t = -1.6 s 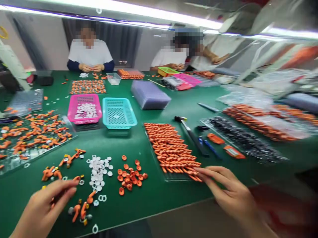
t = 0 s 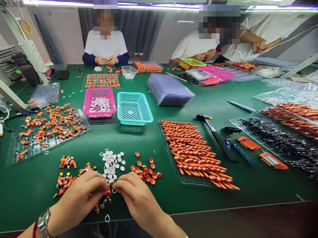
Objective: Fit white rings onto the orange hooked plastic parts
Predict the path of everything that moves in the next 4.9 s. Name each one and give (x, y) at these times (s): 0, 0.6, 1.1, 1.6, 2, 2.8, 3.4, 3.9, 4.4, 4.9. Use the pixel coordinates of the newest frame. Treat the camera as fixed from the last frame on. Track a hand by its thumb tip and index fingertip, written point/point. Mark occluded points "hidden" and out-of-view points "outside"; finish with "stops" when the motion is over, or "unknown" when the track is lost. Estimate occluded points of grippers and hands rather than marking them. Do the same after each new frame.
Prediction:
orange hooked plastic part: (108, 191) (118, 208) (123, 212) (132, 217) (134, 227) (135, 231) outside outside outside outside
left hand: (103, 188)/(108, 194) (121, 212)/(115, 199) (116, 210)/(111, 195) (117, 214)/(116, 207) (126, 233)/(119, 233) (115, 223)/outside (119, 229)/outside (116, 229)/outside unknown
right hand: (121, 186)/(113, 190) (127, 210)/(117, 207) (124, 212)/(120, 213) (129, 212)/(123, 219) (127, 231)/(124, 234) (127, 233)/(125, 236) outside outside outside outside

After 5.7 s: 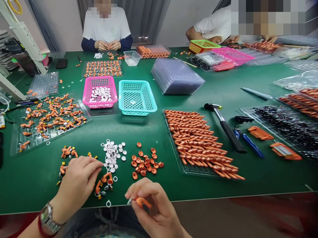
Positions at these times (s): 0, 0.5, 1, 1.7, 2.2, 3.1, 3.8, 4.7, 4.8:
orange hooked plastic part: (141, 201) (142, 196) (138, 194) (136, 201) (134, 196) (138, 202) (137, 203) (131, 204) (131, 204)
small white ring insert: hidden (107, 163) (115, 178) (123, 198) (123, 195) (116, 195) (115, 196) (118, 201) (117, 201)
left hand: (96, 166)/(102, 165) (106, 162)/(107, 166) (113, 179)/(116, 183) (119, 201)/(124, 202) (113, 204)/(125, 199) (116, 199)/(118, 193) (114, 199)/(117, 200) (119, 203)/(120, 199) (119, 203)/(120, 200)
right hand: (137, 200)/(138, 200) (138, 196)/(138, 196) (132, 193)/(134, 192) (130, 201)/(132, 199) (129, 197)/(127, 197) (130, 200)/(131, 208) (129, 198)/(131, 207) (123, 201)/(125, 209) (123, 202)/(125, 210)

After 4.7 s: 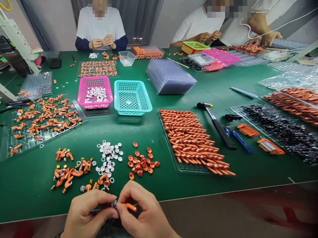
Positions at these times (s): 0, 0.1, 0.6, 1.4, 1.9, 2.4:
orange hooked plastic part: (128, 206) (128, 206) (126, 208) (125, 207) (143, 198) (151, 190)
small white ring insert: (114, 204) (114, 204) (113, 210) (114, 204) (130, 195) (140, 187)
left hand: (116, 206)/(117, 202) (116, 206)/(117, 203) (116, 213)/(113, 209) (115, 203)/(106, 190) (120, 191)/(123, 187) (130, 160)/(131, 165)
right hand: (120, 204)/(122, 212) (120, 205)/(122, 213) (117, 210)/(119, 215) (120, 212)/(117, 208) (136, 195)/(137, 203) (144, 187)/(143, 191)

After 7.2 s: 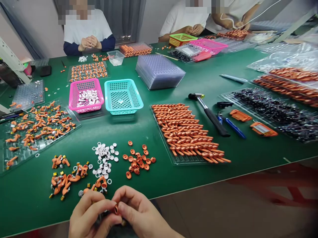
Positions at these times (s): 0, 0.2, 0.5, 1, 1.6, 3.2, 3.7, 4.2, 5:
orange hooked plastic part: (120, 215) (119, 215) (119, 214) (116, 219) (112, 208) (121, 209) (120, 209) (121, 212) (118, 206)
round orange cap: (116, 210) (117, 209) (118, 208) (114, 201) (114, 195) (117, 203) (115, 205) (115, 207) (117, 203)
left hand: (115, 214)/(114, 206) (114, 213)/(114, 205) (113, 213)/(114, 206) (110, 204)/(115, 200) (108, 190)/(113, 185) unknown
right hand: (119, 206)/(115, 204) (119, 212)/(115, 203) (119, 210)/(116, 202) (120, 217)/(118, 204) (113, 210)/(115, 192) (116, 208)/(114, 201) (115, 210)/(114, 205) (116, 207)/(114, 205) (120, 215)/(118, 210)

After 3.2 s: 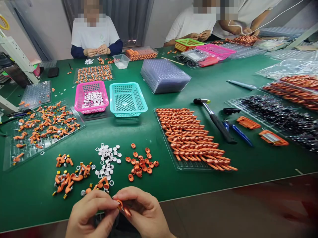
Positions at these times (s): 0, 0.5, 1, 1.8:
right hand: (118, 209)/(117, 201) (118, 210)/(116, 205) (119, 207)/(117, 205) (122, 216)/(121, 210)

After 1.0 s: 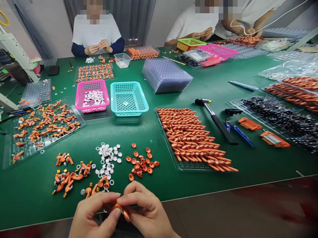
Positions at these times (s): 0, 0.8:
left hand: (121, 208)/(122, 198) (110, 207)/(117, 203)
right hand: (119, 207)/(118, 204) (123, 215)/(121, 210)

